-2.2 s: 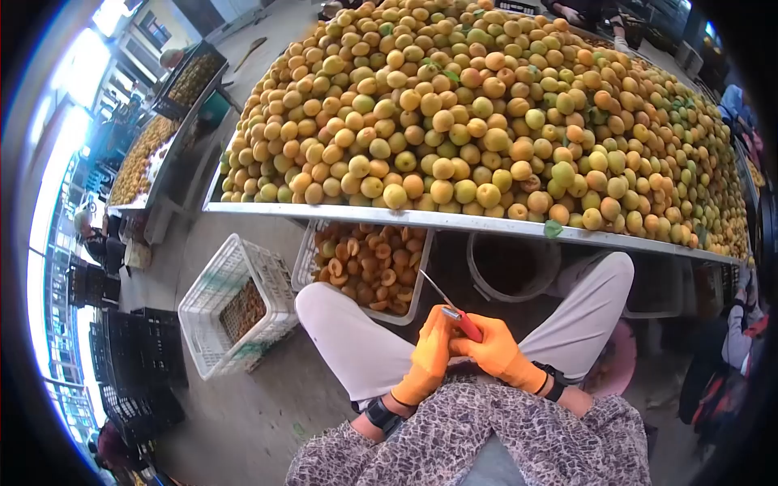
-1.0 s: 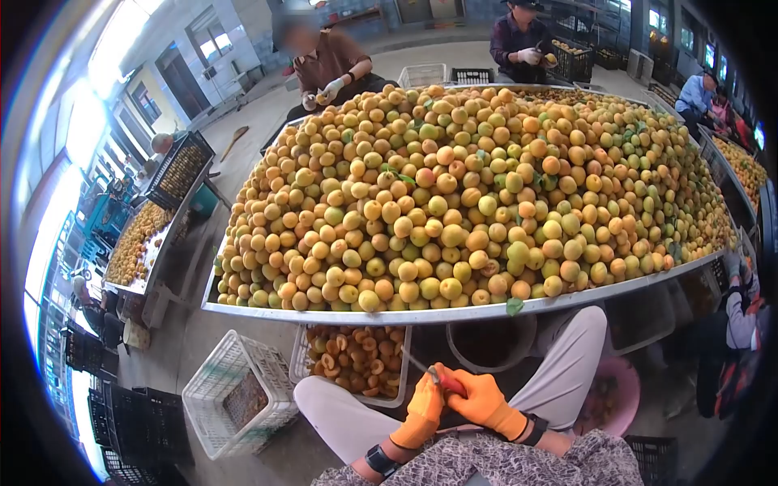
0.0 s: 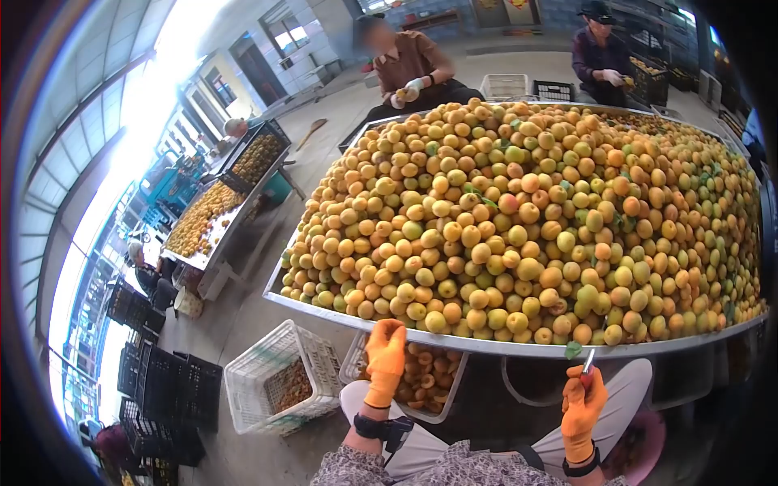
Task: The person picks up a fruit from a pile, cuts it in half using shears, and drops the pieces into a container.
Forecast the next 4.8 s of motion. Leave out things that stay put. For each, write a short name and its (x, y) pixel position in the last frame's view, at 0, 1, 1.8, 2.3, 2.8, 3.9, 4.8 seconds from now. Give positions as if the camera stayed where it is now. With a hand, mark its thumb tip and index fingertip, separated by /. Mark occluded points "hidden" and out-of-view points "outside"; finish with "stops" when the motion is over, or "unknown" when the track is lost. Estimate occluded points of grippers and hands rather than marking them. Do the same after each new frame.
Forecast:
red-handled curved knife: (588, 364) (552, 365) (506, 368) (499, 365) (576, 352) (461, 399) (484, 414)
yellow-green apricot: hidden hidden hidden hidden (383, 181) (453, 399) (461, 406)
left hand: (402, 328)/(400, 324) (318, 262)/(304, 254) (331, 286)/(323, 276) (340, 245)/(331, 233) (392, 193)/(386, 173) (467, 407)/(464, 379) (458, 415)/(466, 384)
right hand: (574, 376)/(569, 376) (542, 386)/(540, 380) (501, 386)/(501, 380) (497, 384)/(497, 379) (569, 369)/(567, 364) (466, 417)/(473, 421) (476, 428)/(484, 429)

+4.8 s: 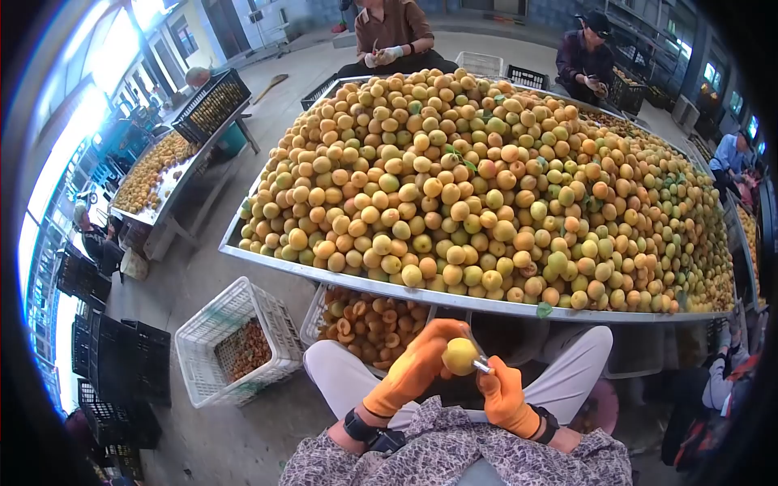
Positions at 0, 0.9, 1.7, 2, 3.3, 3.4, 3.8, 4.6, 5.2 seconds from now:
red-handled curved knife: (483, 363) (520, 333) (551, 326) (581, 324) (521, 402) (522, 403) (544, 399) (538, 383) (542, 380)
yellow-green apricot: (459, 356) (504, 332) (508, 324) (511, 322) (511, 388) (513, 387) (538, 395) (529, 371) (531, 366)
left hand: (458, 364)/(462, 334) (518, 339)/(510, 311) (510, 305)/(509, 312) (503, 298)/(525, 311) (519, 418)/(532, 372) (519, 418)/(533, 369) (536, 433)/(556, 364) (525, 404)/(554, 352) (532, 401)/(558, 337)
right hand: (480, 376)/(481, 379) (533, 338)/(531, 374) (556, 342)/(557, 341) (575, 345)/(570, 347) (522, 412)/(514, 403) (518, 411)/(508, 402) (534, 410)/(513, 384) (543, 393)/(522, 382) (535, 384)/(519, 379)

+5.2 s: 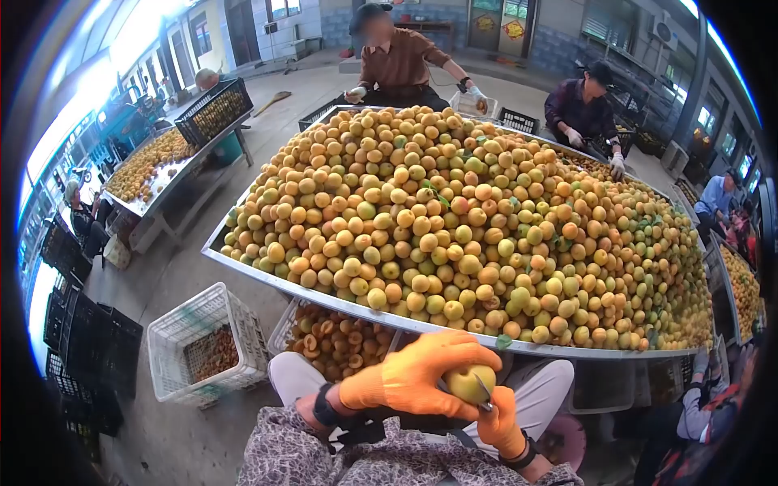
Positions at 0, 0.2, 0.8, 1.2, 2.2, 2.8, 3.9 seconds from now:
red-handled curved knife: (487, 401) (494, 404) (469, 367) (459, 364) (447, 355) (396, 342) (374, 366)
yellow-green apricot: (470, 382) (480, 388) (438, 331) (448, 374) (422, 369) (383, 372) (366, 403)
left hand: (471, 416)/(498, 357) (487, 426)/(501, 373) (442, 346)/(444, 315) (435, 351)/(463, 354) (410, 364)/(414, 358) (335, 350)/(327, 331) (375, 421)/(370, 389)
right hand: (478, 403)/(466, 399) (485, 408)/(466, 400) (479, 378)/(475, 395) (448, 395)/(454, 347) (427, 370)/(421, 355) (394, 380)/(375, 354) (365, 405)/(359, 401)

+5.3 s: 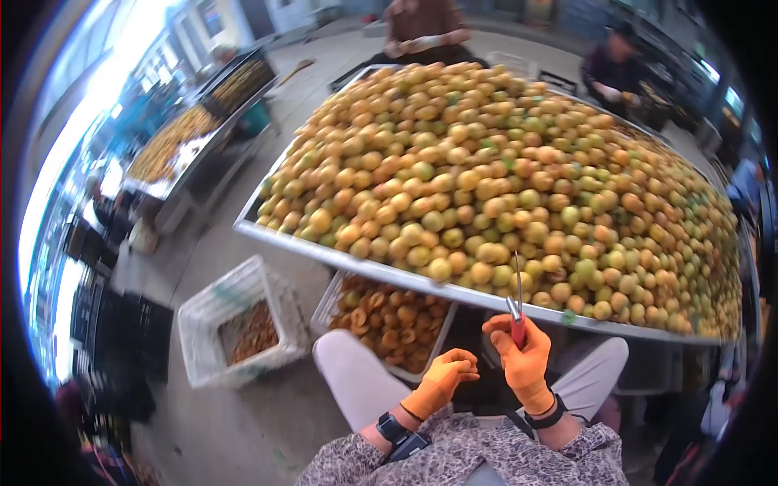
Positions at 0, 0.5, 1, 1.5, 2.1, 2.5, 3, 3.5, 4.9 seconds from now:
red-handled curved knife: (515, 307) (613, 319) (641, 344) (639, 328) (558, 334) (534, 352) (527, 342) (589, 323) (551, 399)
golden orange apricot: hidden hidden (548, 141) (588, 177) (538, 328) (523, 340) (516, 337) (514, 327) (551, 391)
left hand: (473, 363)/(477, 359) (530, 257)/(535, 234) (548, 159)/(552, 137) (585, 174)/(588, 164) (529, 302)/(550, 310) (531, 332)/(538, 325) (508, 310)/(522, 323) (503, 296)/(528, 309) (556, 425)/(582, 369)
right hand: (494, 335)/(493, 325) (596, 331)/(594, 325) (629, 358)/(627, 350) (639, 344)/(629, 341) (571, 354)/(550, 363) (534, 367)/(533, 368) (525, 357)/(522, 360) (593, 347)/(589, 357) (550, 410)/(525, 412)

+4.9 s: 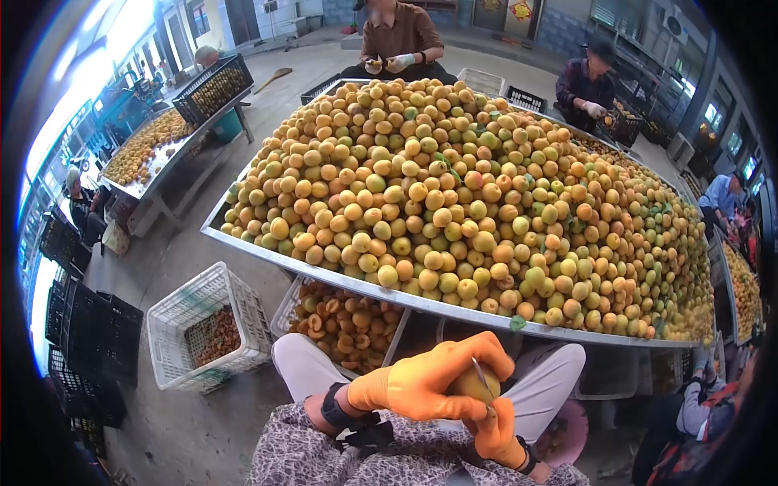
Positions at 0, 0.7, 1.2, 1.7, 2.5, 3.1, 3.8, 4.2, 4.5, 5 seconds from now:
red-handled curved knife: (489, 399) (496, 404) (504, 399) (512, 399) (484, 386) (464, 361) (496, 326) (396, 325) (392, 352) (430, 364)
golden orange apricot: (475, 386) (481, 396) (488, 391) (499, 390) (469, 366) (459, 375) (396, 360) (355, 367) (378, 363) (407, 378)
left hand: (483, 420)/(508, 366) (490, 431)/(512, 385) (491, 422)/(512, 386) (516, 432)/(523, 386) (483, 394)/(487, 355) (462, 370)/(474, 349) (377, 328)/(413, 341) (329, 338)/(369, 353) (379, 357)/(390, 355) (405, 353)/(413, 362)
right hand: (486, 409)/(465, 411) (487, 400)/(462, 387) (488, 389)/(466, 377) (501, 406)/(473, 384) (487, 400)/(476, 407) (452, 398)/(459, 348) (486, 356)/(449, 334) (374, 352)/(381, 319) (383, 376)/(389, 351) (445, 374)/(452, 361)

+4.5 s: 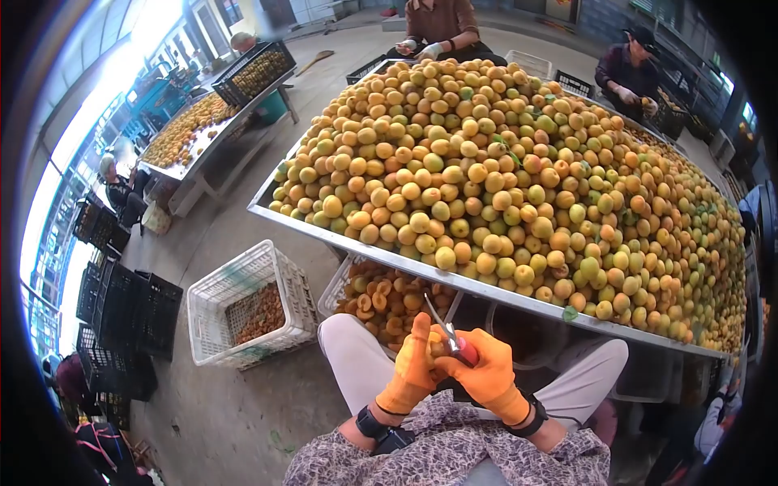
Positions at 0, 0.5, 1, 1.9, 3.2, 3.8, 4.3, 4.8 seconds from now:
red-handled curved knife: (452, 338) (485, 351) (596, 316) (640, 321) (509, 357) (533, 348) (523, 357) (524, 358)
golden orange apricot: (438, 349) (461, 364) hidden hidden hidden hidden hidden hidden
orange apricot: hidden hidden hidden (585, 161) (494, 355) (477, 322) (511, 336) (519, 341)
left hand: (441, 343)/(450, 341) (460, 338)/(468, 348) (491, 208)/(492, 190) (583, 165)/(585, 152) (500, 357)/(509, 343) (484, 333)/(491, 309) (481, 321)/(514, 301) (489, 333)/(519, 307)
right hand: (441, 362)/(449, 336) (499, 362)/(507, 350) (590, 330)/(586, 329) (641, 334)/(627, 331) (514, 371)/(513, 372) (556, 362)/(552, 377) (541, 372)/(517, 392) (537, 376)/(509, 388)

